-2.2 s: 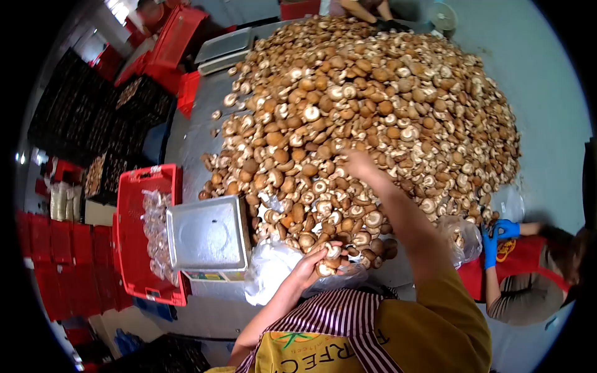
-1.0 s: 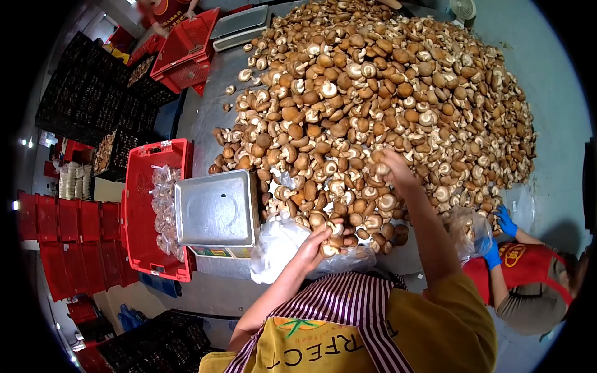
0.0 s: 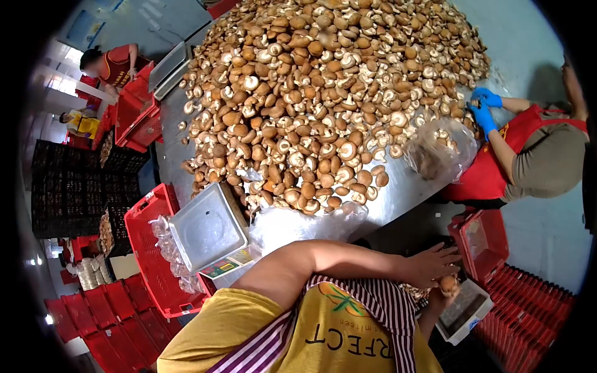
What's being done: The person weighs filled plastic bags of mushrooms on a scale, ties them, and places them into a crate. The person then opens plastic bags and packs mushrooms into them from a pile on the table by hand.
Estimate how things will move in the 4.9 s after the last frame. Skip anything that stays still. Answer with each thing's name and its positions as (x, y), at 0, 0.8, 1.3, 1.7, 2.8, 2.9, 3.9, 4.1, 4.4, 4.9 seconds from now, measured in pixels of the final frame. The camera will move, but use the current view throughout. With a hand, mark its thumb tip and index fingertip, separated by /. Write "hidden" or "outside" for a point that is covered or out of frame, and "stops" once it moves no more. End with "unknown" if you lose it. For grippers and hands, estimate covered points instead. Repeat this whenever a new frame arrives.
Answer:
small brown mushroom: hidden hidden hidden hidden (276, 196) (280, 198) (285, 189) (283, 190) (278, 201) (294, 186)
left hand: (436, 282)/(457, 264) (319, 135)/(319, 123) (314, 138)/(308, 122) (281, 173)/(275, 155) (280, 204)/(272, 184) (282, 208)/(276, 187) (279, 210)/(275, 187) stops
right hand: (459, 285)/(452, 274) (392, 170)/(389, 171) (382, 172)/(382, 166) (323, 168)/(321, 163) (283, 191)/(278, 186) (288, 194)/(285, 190) (295, 189)/(290, 188) (290, 188)/(286, 187) (283, 199)/(279, 192) (299, 184)/(295, 181)

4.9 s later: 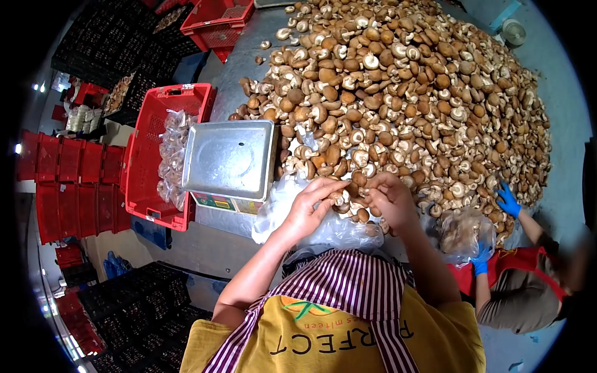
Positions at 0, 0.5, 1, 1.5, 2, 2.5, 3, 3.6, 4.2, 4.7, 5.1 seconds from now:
clear plastic bag: (352, 234) (352, 234) (355, 238) (365, 218) (366, 227) (364, 239) (375, 248) (379, 254) (385, 246) (392, 237) (392, 237)
left hand: (333, 202)/(346, 182) (353, 170)/(350, 132) (333, 225)/(336, 209) (350, 219)/(350, 201) (347, 197)/(349, 199) (360, 223)/(358, 202) (339, 231)/(343, 218) (348, 235)/(350, 223) (358, 236)/(356, 218) (352, 206)/(353, 198) (335, 191)/(336, 185)
right hand: (371, 194)/(370, 189) (418, 270)/(418, 270) (393, 244)/(394, 244) (392, 216)/(394, 211) (393, 222)/(396, 207) (380, 232)/(384, 222) (439, 252)/(436, 246) (405, 261)/(416, 247) (417, 260)/(421, 255) (399, 212)/(403, 198) (365, 140)/(369, 137)

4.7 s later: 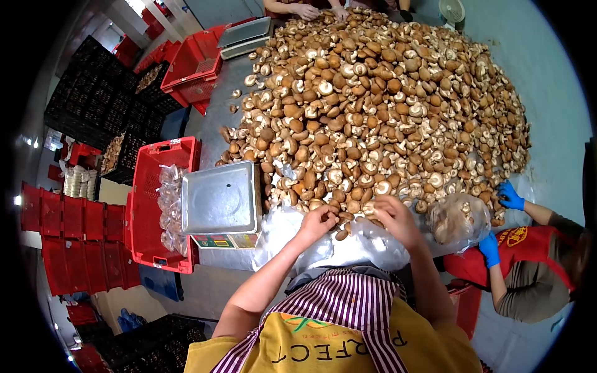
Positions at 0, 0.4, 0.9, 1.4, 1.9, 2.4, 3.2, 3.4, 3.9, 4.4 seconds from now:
clear plastic bag: (366, 248) (366, 248) (366, 248) (366, 248) (366, 248) (366, 248) (366, 248) (366, 248) (385, 250) (352, 259)
left hand: (335, 220)/(334, 212) (316, 210)/(316, 204) (335, 188)/(338, 194) (322, 179)/(310, 164) (313, 185)/(309, 173) (278, 97)/(272, 89) (358, 200)/(358, 189) (368, 227)/(359, 209) (358, 245)/(355, 238) (334, 261)/(331, 256)
right hand: (374, 212)/(377, 200) (335, 159)/(338, 156) (342, 198)/(346, 198) (345, 153)/(343, 153) (314, 126)/(323, 120) (399, 193)/(390, 192) (374, 202)/(374, 193) (430, 248)/(428, 246) (415, 270)/(424, 255) (398, 247)/(399, 247)

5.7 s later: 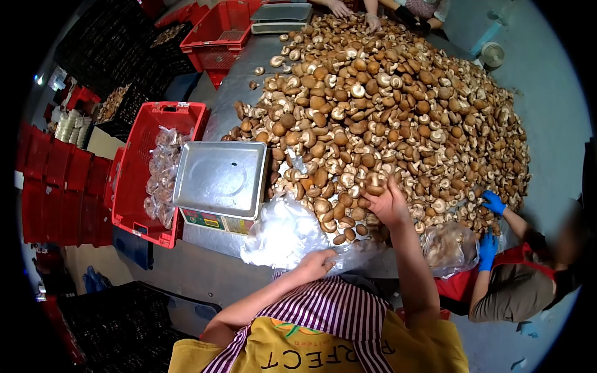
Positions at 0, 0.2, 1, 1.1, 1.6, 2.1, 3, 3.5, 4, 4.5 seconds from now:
clear plastic bag: (355, 256) (357, 255) (358, 260) (371, 258) (364, 271) (365, 278) (367, 273) (369, 224) (366, 215) (369, 214)
brown mushroom with pale stem: (375, 186) (400, 203) hidden hidden hidden hidden hidden hidden hidden hidden
left hand: (333, 264)/(336, 255) (342, 262)/(343, 253) (347, 258)/(354, 257) (351, 266)/(358, 266) (320, 254)/(320, 252) (327, 253)/(341, 256) (328, 255)/(338, 255) (342, 186)/(350, 195) (348, 178)/(349, 184) (356, 185)/(358, 187)
right hand: (389, 179)/(374, 177) (411, 206)/(404, 204) (397, 275)/(405, 261) (392, 261)/(401, 246) (414, 262)/(406, 261) (415, 273)/(405, 267) (412, 275)/(406, 272) (412, 189)/(399, 184) (397, 183)/(389, 188) (390, 192)/(387, 195)

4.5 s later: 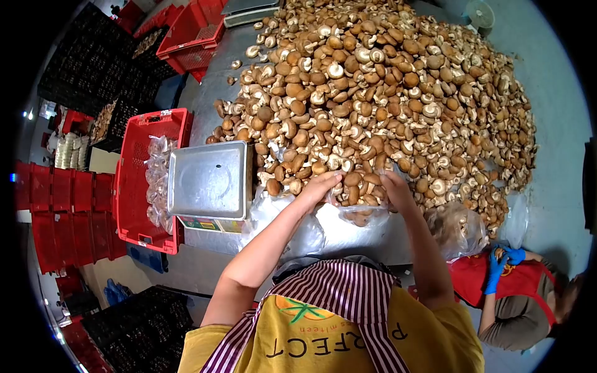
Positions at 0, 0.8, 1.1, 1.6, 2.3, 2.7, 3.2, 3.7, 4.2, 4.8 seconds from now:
clear plastic bag: (362, 201) (362, 205) (335, 198) (188, 178) (197, 176) stops
brown mushroom with white stem: hidden hidden hidden hidden hidden hidden hidden hidden (364, 210) (385, 207)
left hand: (340, 175)/(345, 176) (315, 193)/(321, 196) (265, 187)/(276, 189) (149, 187)/(143, 170) (154, 195)/(151, 174) (152, 196)/(153, 181) (138, 194)/(140, 185) (140, 197)/(141, 189) (146, 196)/(148, 195) (149, 189)/(150, 181)
right hand: (381, 177)/(378, 181) (416, 198)/(409, 195) (397, 193)/(388, 188) (206, 152)/(204, 151) (196, 184)/(186, 169) (181, 184)/(180, 164) (207, 140)/(215, 117) (204, 159)/(206, 146) (340, 211)/(337, 209) (373, 201)/(377, 205)

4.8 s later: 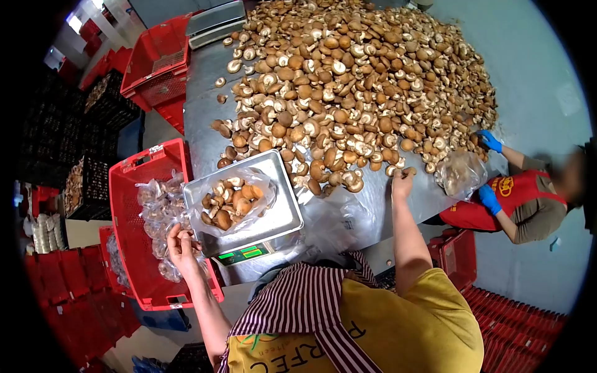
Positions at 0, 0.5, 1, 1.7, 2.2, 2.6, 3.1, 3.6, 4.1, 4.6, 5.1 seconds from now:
clear plastic bag: (232, 200) (232, 200) (224, 210) (227, 229) (240, 231) (242, 218) (233, 224) (227, 220) (210, 227) (228, 209) (163, 207)
brown mushroom with white stem: (409, 173) (282, 190) hidden hidden hidden hidden hidden hidden hidden hidden hidden
left hand: (183, 233)/(180, 224) (198, 224)/(184, 221) (188, 211)/(192, 213) (196, 220)/(202, 221) (215, 218)/(222, 217) (212, 198)/(214, 199) (202, 201)/(208, 203) (196, 193)/(199, 181) (179, 215)/(185, 213) (209, 218)/(204, 203) (135, 207)/(139, 201)
right hand: (398, 171)/(400, 174) (295, 182)/(298, 175) (255, 183)/(256, 183) (235, 208)/(234, 207) (230, 202)/(229, 202) (241, 212)/(244, 213) (225, 191)/(223, 193) (226, 252)/(226, 248) (205, 220)/(196, 213) (237, 192)/(233, 191) (277, 174)/(272, 174)

